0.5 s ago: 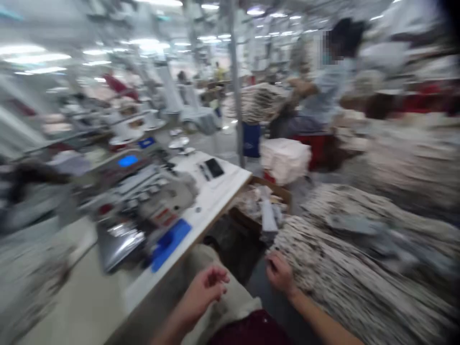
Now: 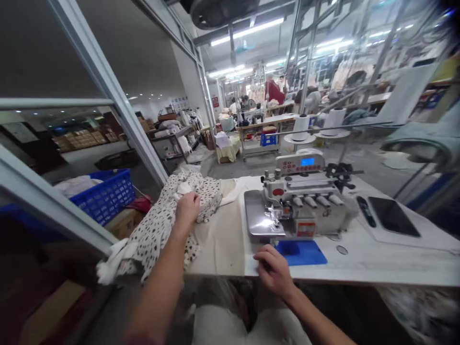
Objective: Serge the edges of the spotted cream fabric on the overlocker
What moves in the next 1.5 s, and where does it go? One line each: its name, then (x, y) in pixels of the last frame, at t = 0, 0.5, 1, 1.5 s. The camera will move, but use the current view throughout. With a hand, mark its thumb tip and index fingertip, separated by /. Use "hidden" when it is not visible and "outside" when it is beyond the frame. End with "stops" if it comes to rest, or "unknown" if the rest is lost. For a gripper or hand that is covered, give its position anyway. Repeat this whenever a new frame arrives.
curved spotted cream fabric strip: (208, 195) (209, 193) (224, 229) (221, 240)
large spotted cream fabric piece: (155, 233) (155, 233) (155, 233) (157, 253)
left hand: (200, 199)/(200, 200) (207, 190)/(211, 189) (213, 222)/(215, 216) (165, 214)/(167, 213)
right hand: (264, 264)/(256, 261) (259, 260)/(252, 258) (258, 258)/(251, 256) (243, 262)/(244, 259)

